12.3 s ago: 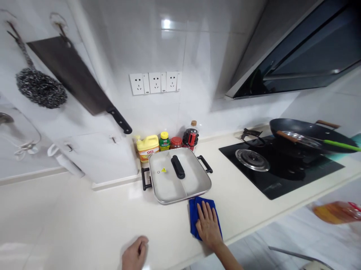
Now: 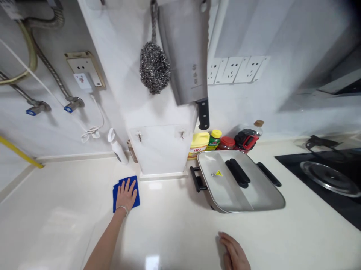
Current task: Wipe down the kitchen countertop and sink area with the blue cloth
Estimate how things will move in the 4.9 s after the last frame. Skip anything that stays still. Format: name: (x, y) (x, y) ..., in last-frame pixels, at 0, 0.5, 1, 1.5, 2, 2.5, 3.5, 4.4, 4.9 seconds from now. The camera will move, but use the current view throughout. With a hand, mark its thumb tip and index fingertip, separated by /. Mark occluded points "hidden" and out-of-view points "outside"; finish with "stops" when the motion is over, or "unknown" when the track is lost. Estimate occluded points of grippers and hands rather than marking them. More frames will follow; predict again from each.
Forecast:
blue cleaning cloth: (126, 194) (159, 234) (200, 255) (235, 249) (247, 249) (260, 250) (286, 233) (223, 254) (207, 258)
left hand: (135, 191)/(135, 181) (167, 232)/(168, 215) (212, 257)/(211, 235) (252, 253)/(243, 229) (201, 249)/(200, 236) (163, 269)/(163, 256) (166, 267)/(168, 257) outside/(171, 261) outside/(175, 265)
right hand: (229, 254)/(221, 242) (230, 254)/(221, 242) (239, 259)/(229, 251) outside/(270, 264) (245, 250)/(237, 231) (254, 253)/(243, 232) (273, 228)/(276, 213) (218, 254)/(210, 233) (201, 263)/(197, 237)

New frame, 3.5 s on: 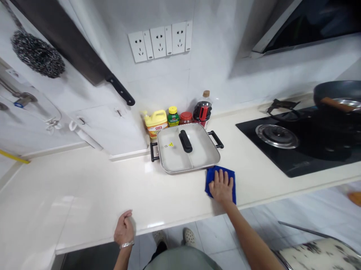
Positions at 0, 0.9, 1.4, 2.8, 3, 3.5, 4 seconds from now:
blue cleaning cloth: (221, 184) (169, 205) (156, 209) (134, 216) (135, 212) (137, 186) (144, 169)
left hand: (125, 219)/(129, 213) (127, 222)/(131, 215) (127, 224)/(132, 216) (145, 213)/(140, 199) (145, 210)/(141, 195) (147, 184)/(142, 173) (153, 167)/(148, 158)
right hand: (213, 183)/(217, 172) (165, 205)/(161, 193) (152, 213)/(151, 197) (178, 210)/(172, 203) stops

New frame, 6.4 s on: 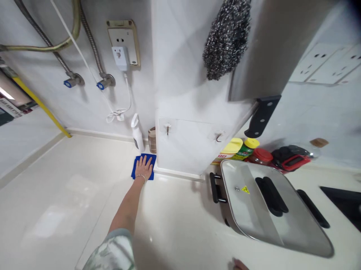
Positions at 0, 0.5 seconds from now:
blue cleaning cloth: (144, 167) (140, 193)
left hand: (151, 165)/(151, 158) (148, 192)/(149, 181)

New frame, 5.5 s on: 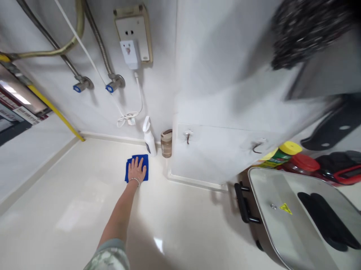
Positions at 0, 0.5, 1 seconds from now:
blue cleaning cloth: (137, 168) (153, 197) (172, 237)
left hand: (145, 166)/(142, 159) (162, 196)/(162, 184) (182, 235)/(181, 218)

